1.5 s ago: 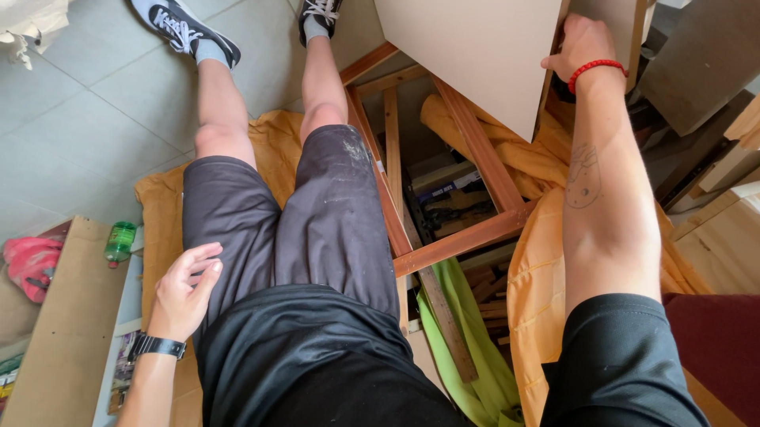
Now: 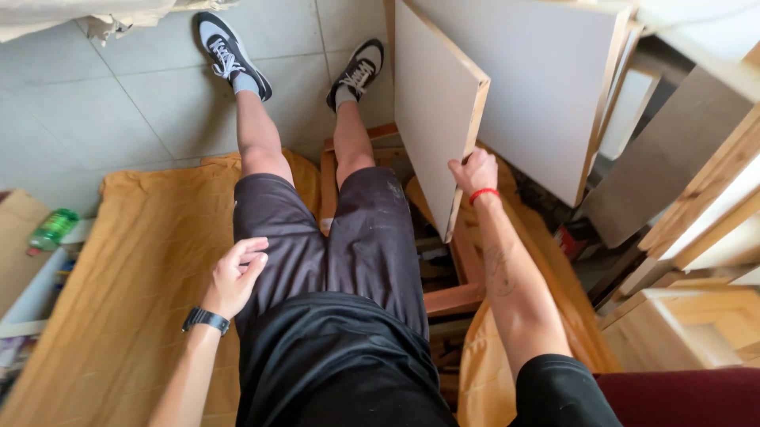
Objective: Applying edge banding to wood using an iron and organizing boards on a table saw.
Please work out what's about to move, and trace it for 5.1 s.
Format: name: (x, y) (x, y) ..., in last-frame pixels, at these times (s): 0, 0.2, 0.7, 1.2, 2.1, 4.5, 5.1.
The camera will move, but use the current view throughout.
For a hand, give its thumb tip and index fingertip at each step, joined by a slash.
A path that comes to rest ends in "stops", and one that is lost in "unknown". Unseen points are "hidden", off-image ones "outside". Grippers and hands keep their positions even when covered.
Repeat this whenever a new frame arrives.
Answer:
white laminated board with bare edges: (437, 113) (431, 115) (282, 173) outside outside hidden hidden
left hand: (264, 258)/(265, 242) (272, 283)/(272, 267) (218, 298)/(219, 280) (101, 395)/(18, 385) outside outside unknown
right hand: (450, 162)/(460, 165) (444, 162)/(455, 169) (343, 211)/(333, 192) outside (393, 320)/(393, 275) unknown

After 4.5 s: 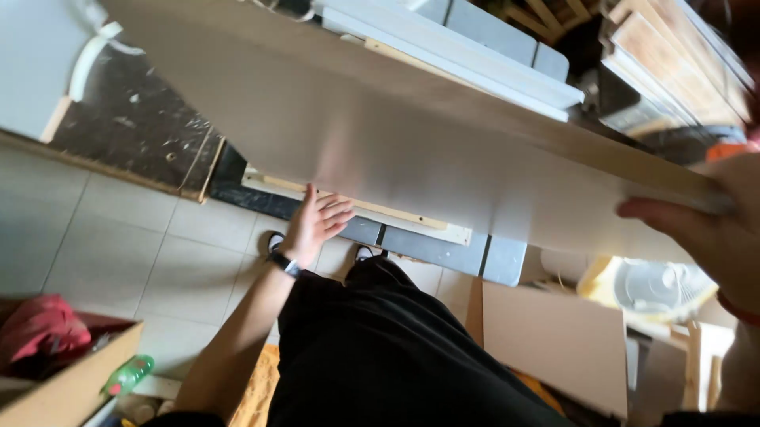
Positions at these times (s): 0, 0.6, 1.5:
white laminated board with bare edges: (416, 142) (369, 109) (342, 116)
left hand: (302, 187)/(337, 195) (225, 95)/(215, 91) (213, 119)/(193, 83)
right hand: (627, 205)/(692, 211) (535, 173)/(589, 158) (510, 175)/(570, 155)

